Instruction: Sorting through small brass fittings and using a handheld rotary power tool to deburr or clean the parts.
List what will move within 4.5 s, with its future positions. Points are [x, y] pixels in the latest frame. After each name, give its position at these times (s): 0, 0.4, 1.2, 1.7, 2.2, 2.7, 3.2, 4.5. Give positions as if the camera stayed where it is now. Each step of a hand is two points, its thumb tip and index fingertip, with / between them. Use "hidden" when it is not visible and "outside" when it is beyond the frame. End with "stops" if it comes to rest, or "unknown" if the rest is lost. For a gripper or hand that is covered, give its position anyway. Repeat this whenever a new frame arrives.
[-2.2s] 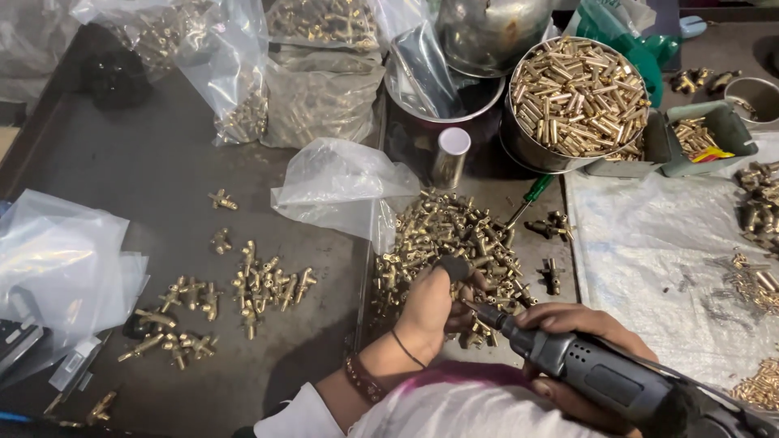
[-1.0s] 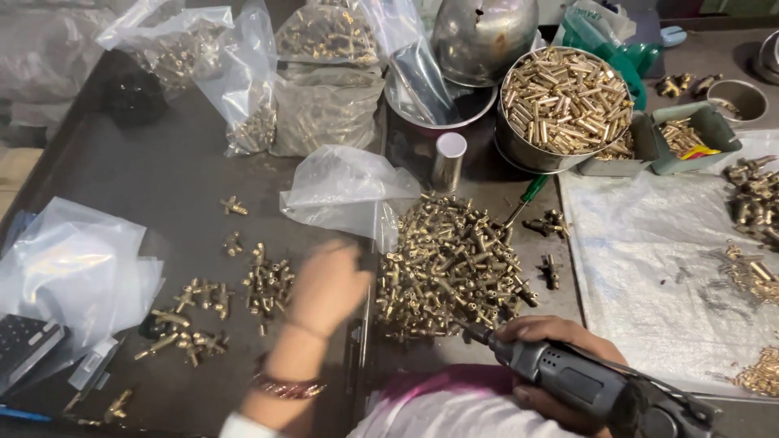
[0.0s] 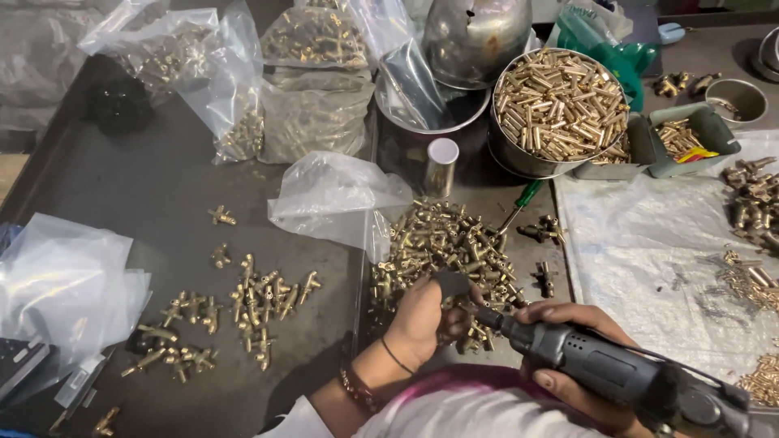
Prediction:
grey and black rotary power tool: [609, 367] [625, 398] [617, 429] [606, 405] [612, 354] [639, 385] [641, 354] [609, 435]
cross-shaped brass fitting: [463, 308] [464, 336] hidden hidden [298, 355] stops
cross-shaped brass fitting: hidden hidden hidden hidden [454, 297] [472, 324] [484, 340] hidden
left hand: [458, 279]/[474, 299] [458, 271]/[487, 314] [462, 318]/[473, 336] [413, 236]/[411, 230] [450, 268]/[459, 276] [457, 271]/[477, 298] [462, 321]/[495, 314] [472, 280]/[471, 264]
right hand: [543, 373]/[542, 317] [558, 406]/[563, 344] [542, 430]/[550, 381] [536, 412]/[539, 361] [539, 359]/[546, 308] [564, 396]/[570, 330] [605, 358]/[579, 313] [509, 433]/[516, 382]

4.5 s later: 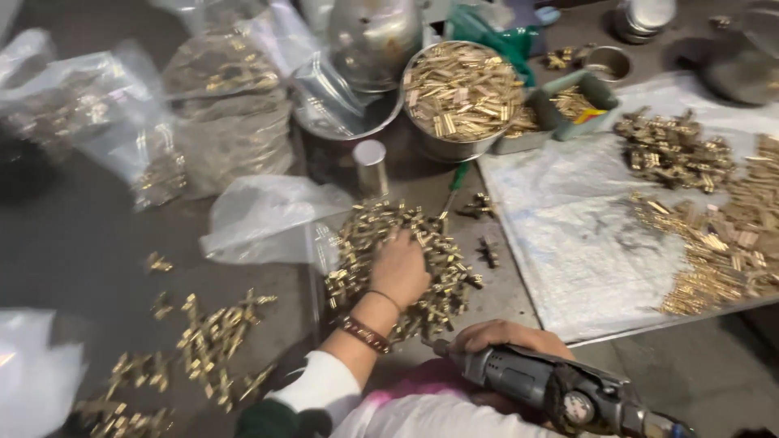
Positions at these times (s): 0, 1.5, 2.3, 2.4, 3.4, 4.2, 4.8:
grey and black rotary power tool: [545, 382] [555, 330] [555, 342] [555, 345] [540, 348] [535, 301] [536, 316]
left hand: [417, 273]/[413, 258] [408, 275]/[426, 285] [404, 266]/[425, 267] [405, 267]/[426, 267] [331, 273]/[325, 252] [378, 245]/[369, 223] [338, 245]/[364, 224]
right hand: [462, 406]/[459, 357] [498, 351]/[495, 294] [495, 356]/[497, 302] [493, 357]/[496, 304] [481, 363]/[480, 313] [486, 317]/[481, 278] [485, 331]/[481, 288]

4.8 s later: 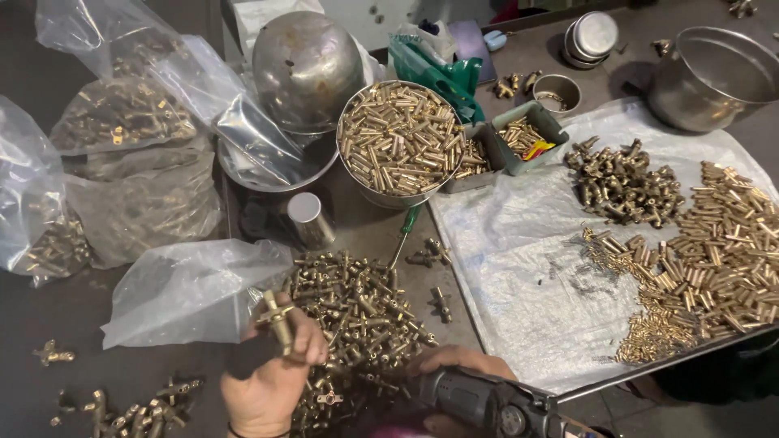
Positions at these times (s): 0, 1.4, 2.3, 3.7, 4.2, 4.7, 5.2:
grey and black rotary power tool: [481, 404] outside [481, 435] [474, 430] [473, 432] [489, 408] [502, 412]
cross-shaped brass fitting: [278, 320] [356, 402] [356, 385] [360, 389] [361, 388] [374, 370] [367, 372]
left hand: [255, 336]/[291, 301] [345, 351]/[365, 363] [343, 357]/[365, 354] [342, 353]/[361, 349] [345, 350]/[362, 349] [353, 341]/[377, 352] [350, 330]/[373, 352]
right hand: [427, 422]/[422, 371] outside/[407, 410] outside/[409, 393] outside/[405, 394] outside/[403, 396] [428, 433]/[422, 367] [442, 432]/[437, 364]

